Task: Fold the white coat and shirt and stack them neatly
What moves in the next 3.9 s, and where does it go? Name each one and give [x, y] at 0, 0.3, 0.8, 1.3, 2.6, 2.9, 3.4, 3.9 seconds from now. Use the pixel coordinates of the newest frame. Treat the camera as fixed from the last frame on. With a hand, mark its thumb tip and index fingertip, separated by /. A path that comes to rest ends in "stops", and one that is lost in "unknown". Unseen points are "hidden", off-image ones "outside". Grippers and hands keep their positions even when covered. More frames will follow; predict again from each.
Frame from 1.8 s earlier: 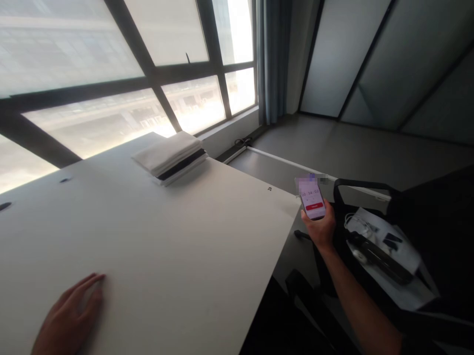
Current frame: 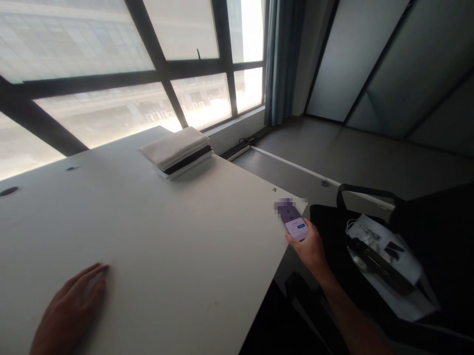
smartphone: [293, 220] [286, 224] [280, 222] stops
right hand: [288, 233]/[300, 220] [296, 227]/[298, 226] [307, 211]/[295, 211] [305, 212]/[295, 211] [296, 212]/[286, 212] [293, 214]/[284, 217] [297, 219]/[288, 224] [306, 225]/[300, 235]

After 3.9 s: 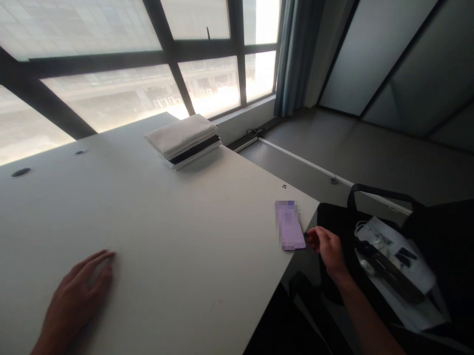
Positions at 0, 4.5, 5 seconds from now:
left hand: [109, 269]/[111, 255] [114, 260]/[117, 249] [121, 266]/[125, 247]
right hand: [316, 227]/[309, 235] [280, 183]/[277, 176] [149, 234]/[147, 220]

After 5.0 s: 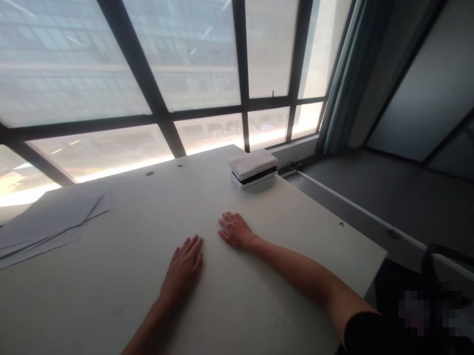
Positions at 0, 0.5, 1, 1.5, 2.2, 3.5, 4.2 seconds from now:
stack of folded white and black clothes: [255, 172] [255, 172] [255, 172] [257, 173] [256, 174] [105, 278] [60, 308]
white garment: [253, 162] [253, 162] [253, 162] [253, 162] [252, 164] [83, 266] [29, 298]
left hand: [199, 253]/[201, 239] [193, 252]/[185, 240] [214, 218]/[209, 210] [243, 194]/[228, 184] [243, 190]/[237, 185] [67, 333]/[65, 323] outside
right hand: [221, 233]/[220, 221] [216, 229]/[213, 219] [257, 188]/[254, 189] [271, 168]/[277, 168] [271, 170]/[272, 171] [153, 268]/[155, 249] [136, 284]/[132, 265]

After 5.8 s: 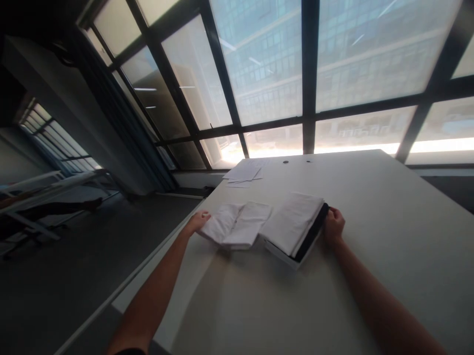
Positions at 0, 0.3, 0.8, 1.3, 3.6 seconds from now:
white garment: [236, 224] [243, 228] [223, 227] [219, 230] [217, 206]
left hand: [215, 212]/[211, 213] [232, 233]/[225, 220] [182, 220]/[179, 217] [236, 234]/[233, 227] [209, 193]/[214, 196]

